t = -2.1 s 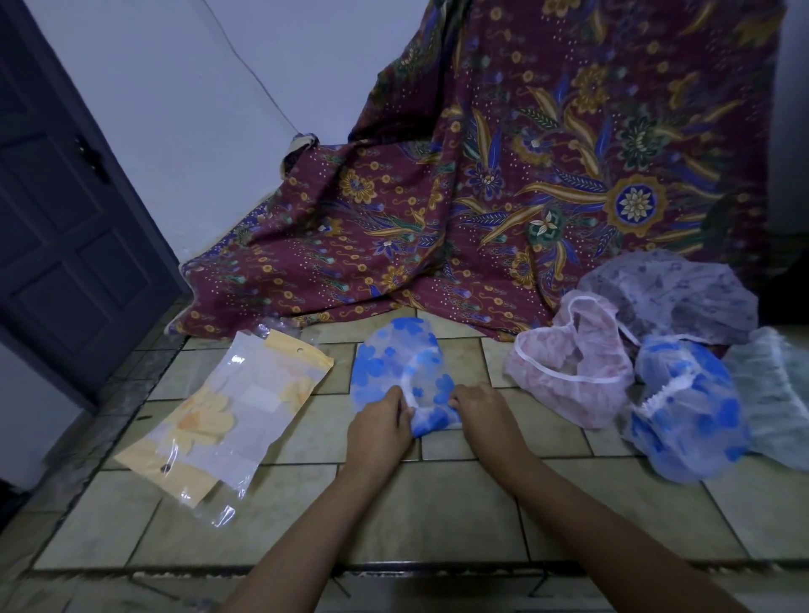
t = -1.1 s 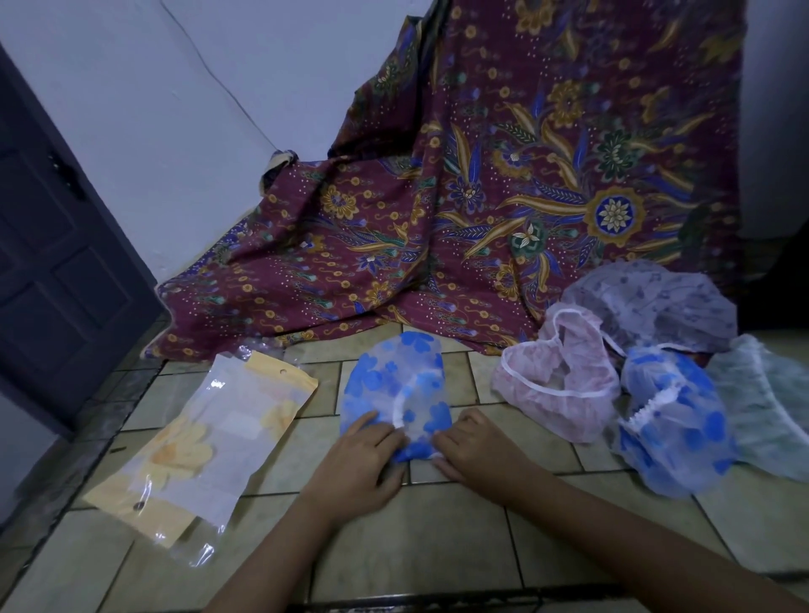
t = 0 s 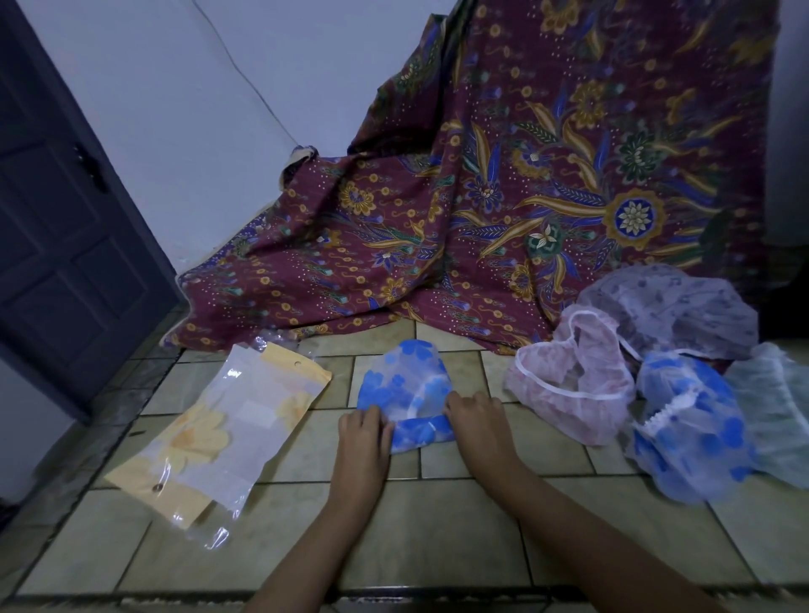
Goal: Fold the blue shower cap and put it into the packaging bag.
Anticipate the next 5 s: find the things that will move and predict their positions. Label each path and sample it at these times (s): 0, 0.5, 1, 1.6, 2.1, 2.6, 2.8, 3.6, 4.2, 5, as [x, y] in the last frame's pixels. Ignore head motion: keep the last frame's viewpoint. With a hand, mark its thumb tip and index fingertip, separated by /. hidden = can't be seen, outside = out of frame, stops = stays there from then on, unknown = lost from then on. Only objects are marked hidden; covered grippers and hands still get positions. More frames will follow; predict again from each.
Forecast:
blue floral shower cap: [407, 394] [407, 399] [416, 394] [421, 397] [416, 396] [420, 393] [424, 395] [427, 400] [436, 408] [434, 411]
left hand: [390, 423]/[387, 427] [396, 450]/[406, 429] [416, 441]/[402, 441] [393, 445]/[394, 427] [395, 447]/[405, 433] [407, 415]/[402, 431] [406, 396]/[402, 404] [410, 452]/[419, 433] [424, 414]/[415, 407] [413, 424]/[417, 419]
right hand: [463, 456]/[459, 434] [446, 425]/[438, 426] [436, 434]/[436, 415] [444, 404]/[449, 404] [453, 429]/[439, 428] [437, 410]/[431, 418] [435, 400]/[439, 410] [448, 396]/[444, 396] [444, 420]/[447, 412] [454, 418]/[454, 427]

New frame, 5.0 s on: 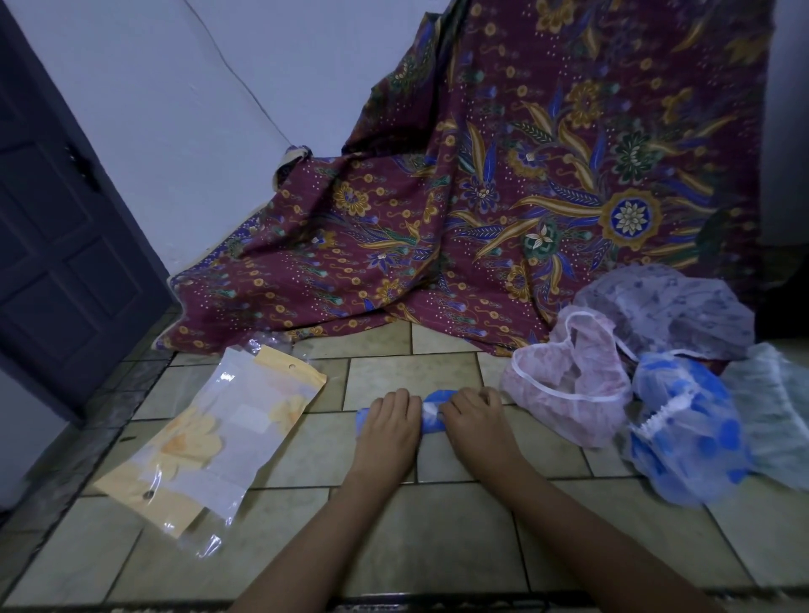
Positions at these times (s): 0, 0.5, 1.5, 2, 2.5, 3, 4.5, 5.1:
blue floral shower cap: [430, 415] [427, 413] [393, 419] [406, 408] [449, 377] [447, 393] [452, 430] [453, 430]
clear packaging bag with yellow flowers: [236, 430] [236, 430] [247, 413] [281, 391] [353, 358] [385, 369] [387, 353] [381, 358]
left hand: [409, 428]/[413, 423] [419, 417]/[417, 393] [275, 411]/[240, 387] [295, 378]/[246, 355] [352, 358]/[352, 353] [376, 375]/[371, 369] [387, 367]/[394, 367] [395, 378]/[393, 364]
right hand: [450, 422]/[450, 430] [445, 454]/[448, 431] [418, 423]/[418, 403] [440, 414]/[440, 408] [449, 404]/[443, 404] [445, 415]/[437, 415] [457, 461]/[442, 461] [469, 476]/[442, 464]

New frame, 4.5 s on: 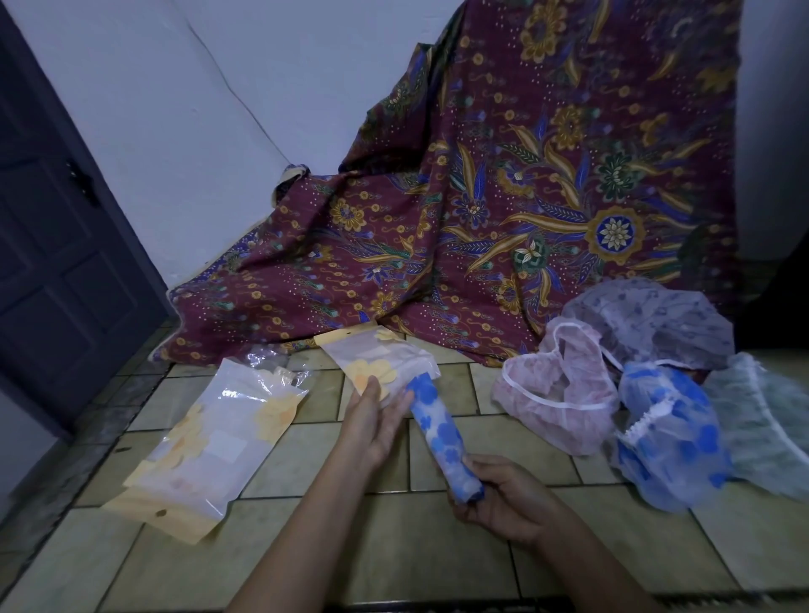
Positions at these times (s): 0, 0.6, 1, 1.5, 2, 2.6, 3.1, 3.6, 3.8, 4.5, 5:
blue floral shower cap: [444, 437] [444, 438] [440, 426] [425, 393] [425, 381] [426, 382] [419, 392] [428, 378] [433, 386] [424, 367] [420, 364]
clear packaging bag with yellow flowers: [380, 363] [375, 367] [396, 375] [397, 371] [412, 383] [417, 387] [407, 397] [417, 382] [421, 387] [413, 367] [405, 365]
left hand: [381, 377]/[388, 377] [388, 387]/[387, 374] [422, 408]/[407, 385] [433, 415]/[415, 389] [459, 426]/[441, 396] [437, 435]/[433, 402] [420, 444]/[415, 416] [404, 426]/[395, 422] [399, 421]/[394, 421] [363, 400]/[365, 404] [409, 391]/[430, 405]
right hand: [448, 466]/[434, 468] [460, 481]/[434, 471] [439, 461]/[429, 453] [443, 428]/[443, 424] [448, 410]/[452, 424] [443, 421]/[455, 389] [445, 424]/[441, 402] [451, 416]/[447, 389] [453, 406]/[450, 390] [476, 399]/[459, 392] [461, 404]/[459, 395]

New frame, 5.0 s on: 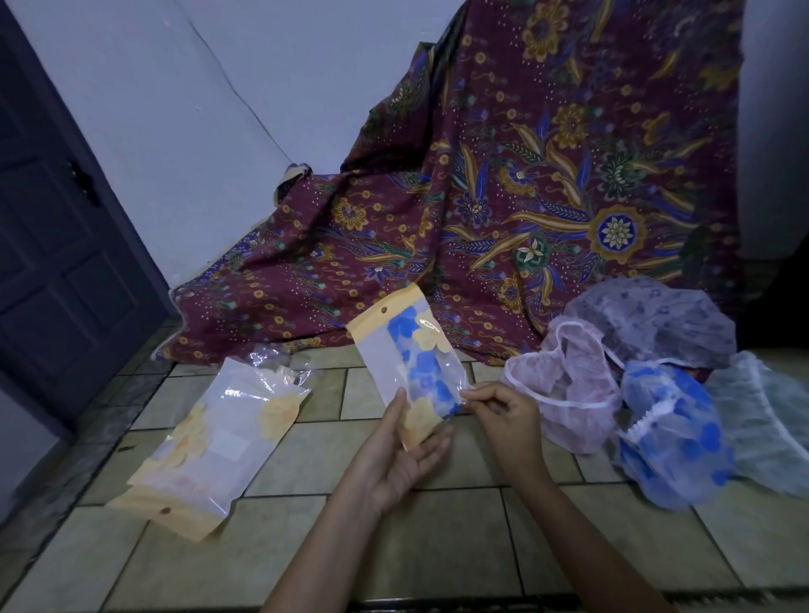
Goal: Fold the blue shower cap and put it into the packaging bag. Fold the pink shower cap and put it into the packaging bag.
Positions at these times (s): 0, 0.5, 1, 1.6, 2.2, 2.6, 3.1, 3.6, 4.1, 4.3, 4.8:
blue floral shower cap: [423, 363] [429, 376] [436, 380] [439, 397] [443, 395] [436, 402] [354, 338] [370, 357] stops
clear packaging bag with yellow flowers: [408, 364] [415, 378] [425, 374] [431, 388] [433, 389] [425, 400] [342, 345] [361, 365] stops
pink shower cap: [565, 386] [565, 386] [565, 386] [565, 386] [565, 386] [565, 386] [564, 375] [479, 393] [473, 391] [453, 400] [452, 408]
left hand: [412, 390]/[433, 404] [421, 406]/[431, 408] [417, 411]/[395, 396] [409, 423]/[417, 413] [411, 413]/[418, 402] [404, 435]/[384, 418] [357, 370]/[342, 362] [470, 385]/[440, 362] [435, 419]/[435, 381] [411, 422]/[422, 386] [424, 406]/[408, 383]
right hand: [464, 403]/[462, 393] [456, 396]/[479, 391] [458, 409]/[478, 387] [458, 416]/[456, 414] [459, 404]/[447, 395] [457, 412]/[463, 412] [517, 402]/[530, 386] [467, 417]/[480, 442] [507, 399]/[538, 369] [511, 391]/[504, 395] [506, 386]/[490, 382]

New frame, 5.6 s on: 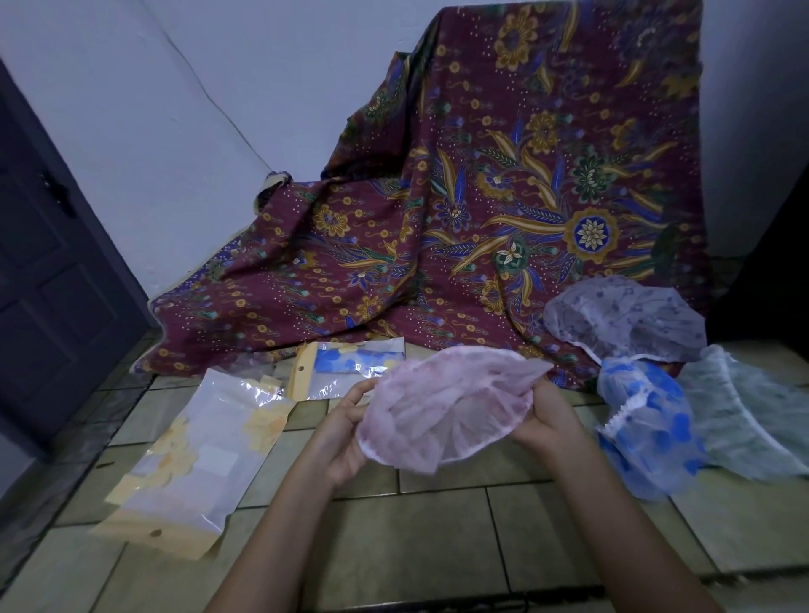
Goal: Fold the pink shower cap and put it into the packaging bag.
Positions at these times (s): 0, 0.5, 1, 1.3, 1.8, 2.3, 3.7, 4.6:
pink shower cap: [449, 407] [428, 420] [419, 412] [425, 401] [432, 396] [420, 395] [436, 427] [460, 385]
left hand: [383, 416]/[391, 388] [374, 400]/[379, 392] [366, 361]/[399, 381] [399, 393]/[381, 354] [374, 397]/[372, 343] [356, 381]/[361, 366] [398, 361]/[391, 366] [358, 380]/[395, 406]
right hand: [543, 372]/[513, 364] [497, 388]/[489, 387] [468, 410]/[442, 405] [442, 388]/[450, 361] [480, 374]/[498, 384] [452, 379]/[471, 379] [483, 370]/[486, 366] [540, 368]/[538, 362]

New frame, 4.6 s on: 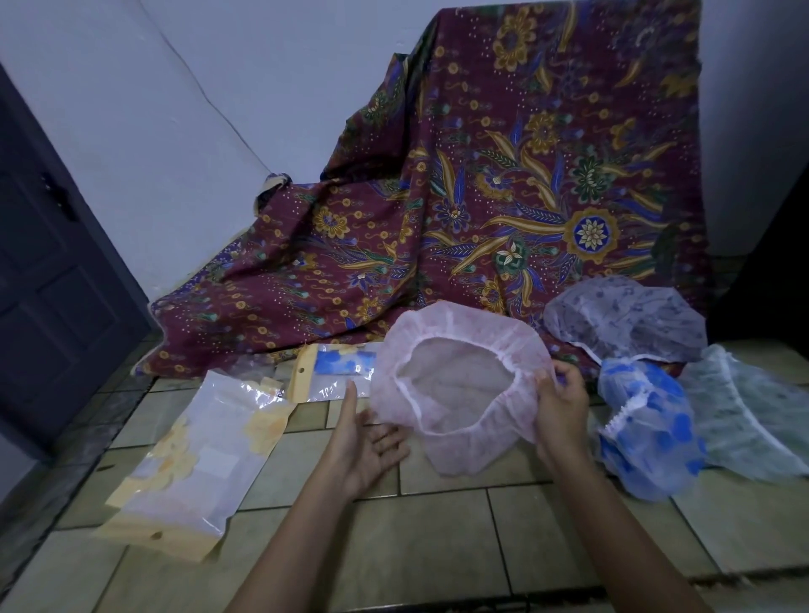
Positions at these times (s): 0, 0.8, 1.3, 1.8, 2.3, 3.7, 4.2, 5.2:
pink shower cap: [460, 386] [431, 418] [455, 460] [442, 463] [436, 441] [436, 455] [444, 425] [442, 451]
left hand: [359, 382]/[396, 407] [355, 398]/[328, 378] [431, 465]/[409, 399] [442, 466]/[413, 406] [435, 475]/[420, 409] [316, 485]/[370, 430] [351, 460]/[364, 461] [441, 472]/[427, 403]
right hand: [540, 368]/[539, 363] [505, 417]/[525, 386] [424, 408]/[423, 361] [442, 378]/[447, 355] [450, 508]/[452, 421] [531, 476]/[498, 438] [519, 408]/[536, 437] [429, 458]/[417, 406]

